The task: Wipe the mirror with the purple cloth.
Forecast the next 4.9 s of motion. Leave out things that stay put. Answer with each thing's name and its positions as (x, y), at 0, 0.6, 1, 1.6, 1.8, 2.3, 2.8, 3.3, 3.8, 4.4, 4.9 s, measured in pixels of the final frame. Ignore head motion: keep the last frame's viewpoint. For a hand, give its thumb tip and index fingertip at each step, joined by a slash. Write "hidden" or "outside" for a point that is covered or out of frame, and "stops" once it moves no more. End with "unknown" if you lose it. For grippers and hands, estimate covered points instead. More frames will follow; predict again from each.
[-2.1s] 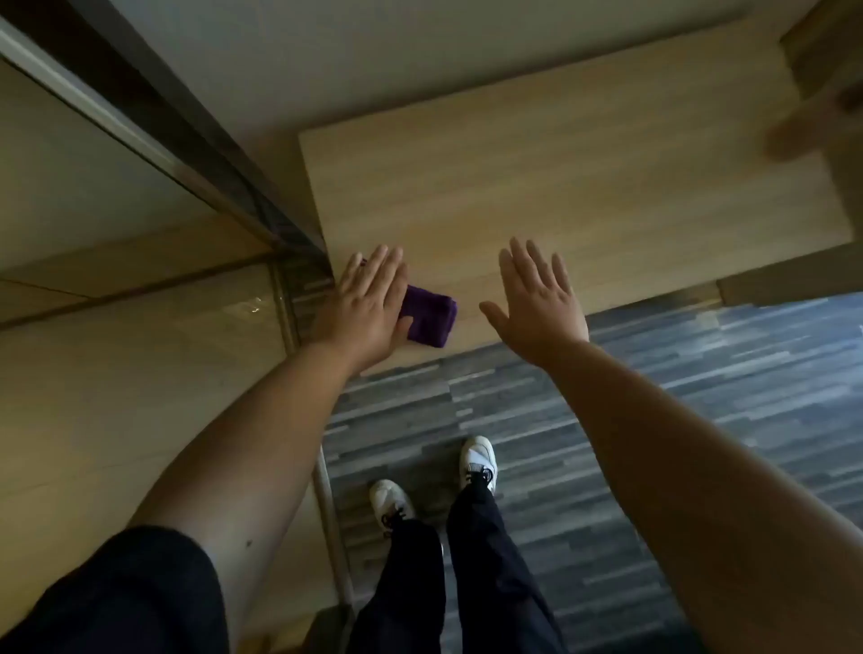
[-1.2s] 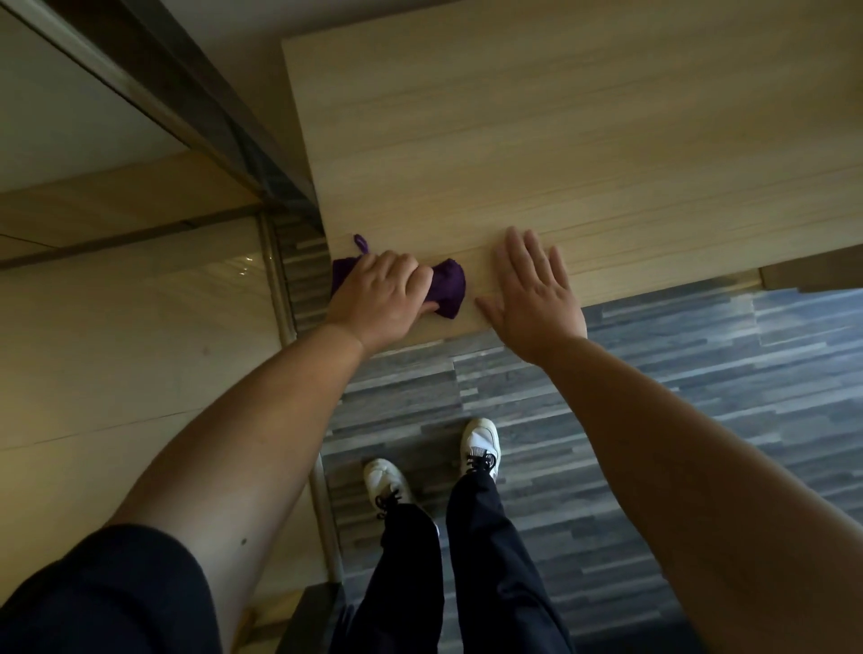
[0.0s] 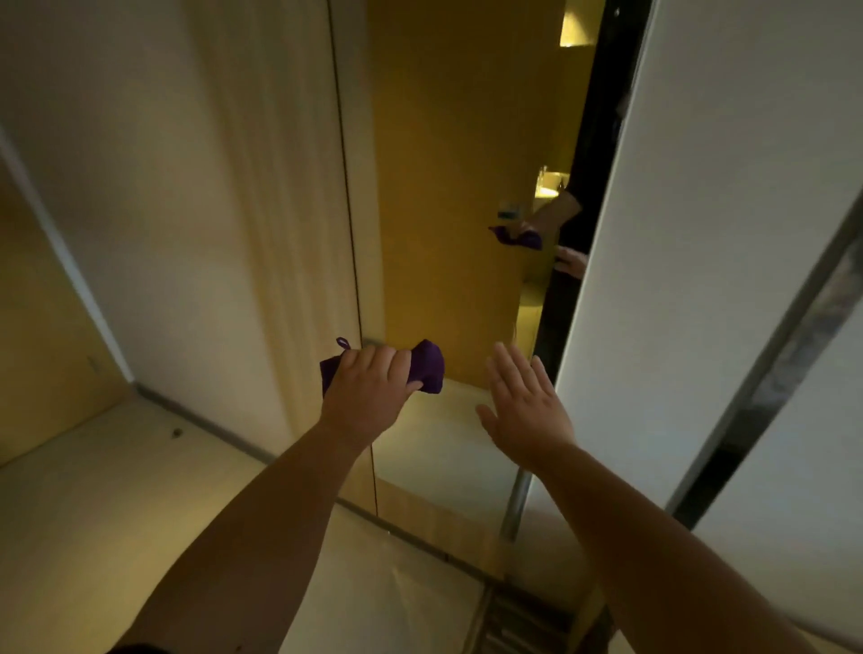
purple cloth: (383, 369) (374, 195) (360, 87) outside outside outside (348, 4) (353, 91) outside outside (400, 42)
left hand: (415, 381)/(393, 366) (402, 206)/(382, 191) (390, 91)/(368, 82) outside outside outside (376, 16)/outside (378, 102)/(376, 77) outside outside (429, 60)/(426, 17)
right hand: (476, 402)/(489, 355) (463, 221)/(472, 179) (465, 108)/(476, 66) outside outside outside outside outside outside stops

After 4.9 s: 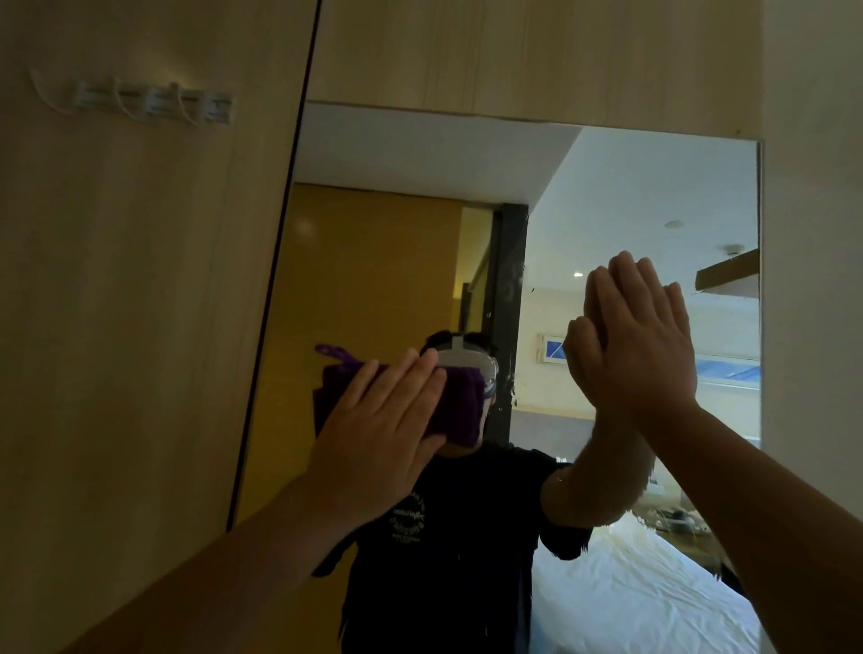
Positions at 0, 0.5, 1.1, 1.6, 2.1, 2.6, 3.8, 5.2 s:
purple cloth: (399, 402) (396, 431) (512, 114) (505, 275) (487, 455) (562, 247) (576, 466) (685, 460)
left hand: (440, 426)/(432, 368) (437, 441)/(428, 402) (554, 116)/(539, 86) (550, 294)/(541, 244) (528, 484)/(523, 430) (602, 256)/(591, 222) (612, 485)/(612, 440) (735, 497)/(728, 437)
right hand: (586, 317)/(600, 275) (652, 312)/(666, 276) (649, 317)/(662, 272) (652, 317)/(661, 274) (694, 340)/(717, 294) (697, 345)/(712, 301) (789, 343)/(794, 303) (789, 346)/(784, 308)

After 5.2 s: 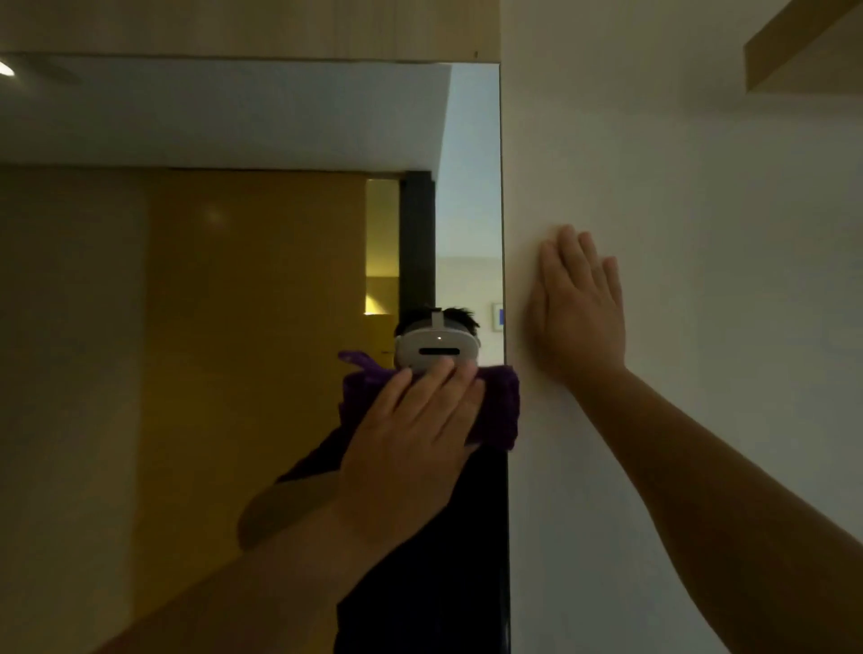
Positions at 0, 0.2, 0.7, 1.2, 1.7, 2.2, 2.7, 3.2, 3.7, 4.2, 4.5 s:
purple cloth: (430, 406) (432, 492) (208, 496) outside (3, 353) (4, 617) outside (119, 327) (150, 622) outside (150, 548)
left hand: (475, 437)/(473, 378) (463, 525)/(477, 470) (257, 498)/(248, 448) outside (53, 372)/(36, 319) (61, 648)/(39, 585) outside (148, 344)/(152, 290) (188, 653)/(182, 598) outside (172, 571)/(182, 512)
right hand: (542, 278)/(552, 241) (545, 278)/(553, 243) (381, 410)/(394, 353) (113, 539)/(149, 469) (139, 525)/(167, 461) (144, 524)/(159, 463) (170, 534)/(188, 460) (292, 515)/(330, 448) (300, 513)/(318, 447) (364, 514)/(411, 452) (372, 523)/(416, 457)

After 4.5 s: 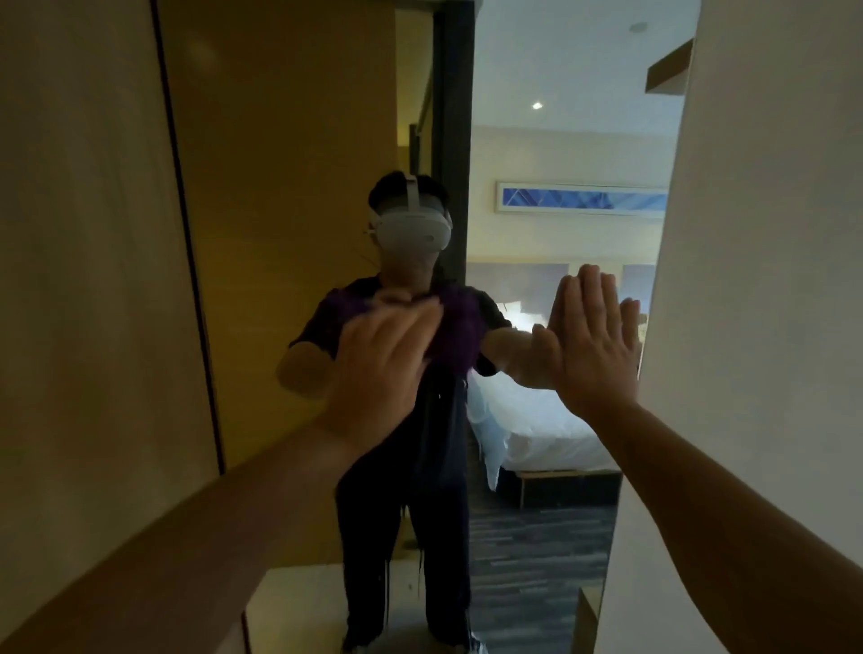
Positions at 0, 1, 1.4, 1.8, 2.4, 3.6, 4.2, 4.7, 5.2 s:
purple cloth: (406, 330) (455, 484) (492, 300) (576, 193) (547, 526) (585, 485) (442, 494) (285, 529) (284, 574)
left hand: (423, 347)/(430, 304) (471, 489)/(490, 461) (511, 313)/(518, 271) (612, 214)/(612, 165) (566, 547)/(586, 514) (606, 499)/(618, 469) (451, 509)/(471, 479) (301, 531)/(317, 500) (314, 564)/(301, 563)
right hand: (545, 325)/(577, 277) (579, 326)/(592, 281) (594, 346)/(611, 298) (675, 313)/(684, 273) (673, 311)/(689, 271) (668, 322)/(683, 278) (586, 431)/(597, 375) (414, 507)/(416, 456) (412, 581)/(429, 538)

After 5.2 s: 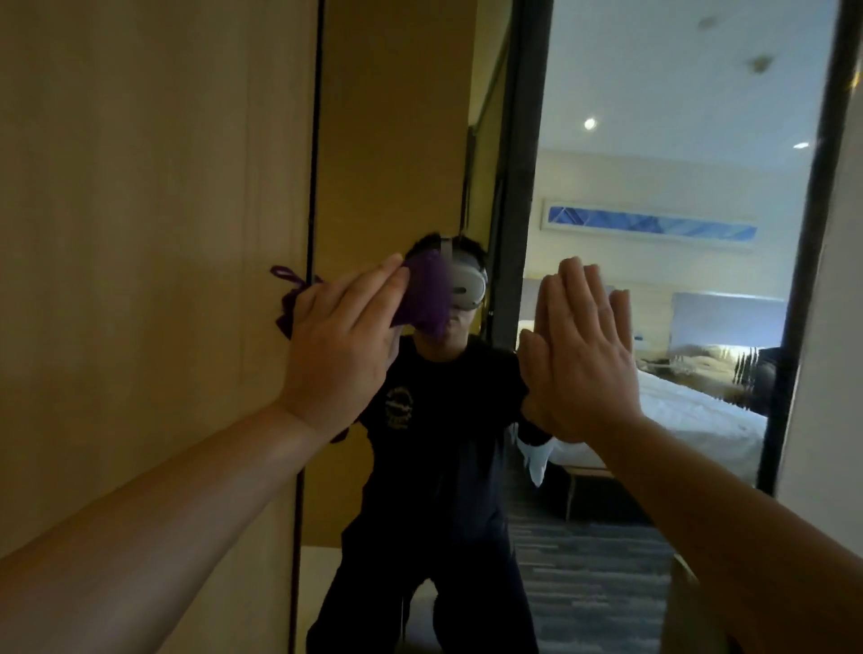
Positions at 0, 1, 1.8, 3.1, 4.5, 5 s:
purple cloth: (365, 299) (397, 264) (378, 339) (471, 434) (562, 483) (676, 131)
left hand: (397, 319)/(397, 261) (428, 286)/(437, 237) (399, 354)/(410, 306) (491, 447)/(511, 415) (576, 503)/(608, 470) (715, 134)/(723, 84)
right hand: (533, 327)/(558, 271) (532, 327)/(559, 272) (620, 325)/(659, 274) (692, 343)/(736, 291) (752, 376)/(770, 327) (743, 381)/(764, 335)

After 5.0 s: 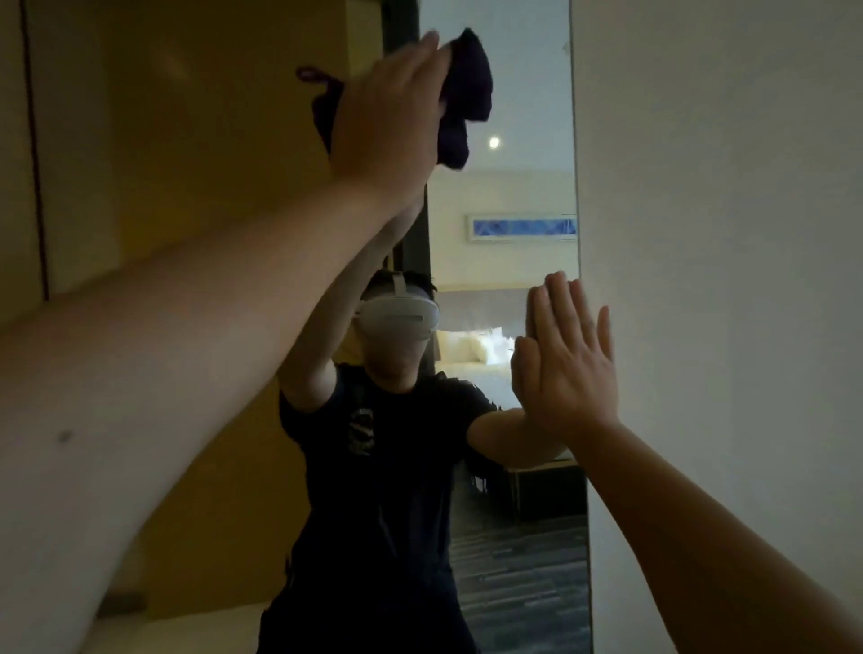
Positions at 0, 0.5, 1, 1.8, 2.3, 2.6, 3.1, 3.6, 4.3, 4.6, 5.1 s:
purple cloth: (402, 97) (442, 299) (444, 439) (472, 112) (534, 374) (536, 446) (390, 550) (44, 548) (154, 396) (162, 508) outside
left hand: (429, 95)/(433, 51) (473, 319)/(480, 272) (467, 454)/(486, 416) (497, 117)/(503, 66) (564, 395)/(574, 352) (560, 474)/(576, 432) (402, 545)/(432, 511) (77, 555)/(86, 507) (173, 396)/(188, 361) (191, 526)/(202, 480) outside
right hand: (528, 333)/(545, 286) (534, 335)/(545, 290) (610, 319)/(636, 284) (607, 327)/(634, 285) (607, 328)/(636, 286) (610, 326)/(633, 287) (560, 363)/(593, 316) (284, 522)/(299, 455) (282, 535)/(293, 470) (284, 531)/(297, 469) (289, 530)/(302, 465)

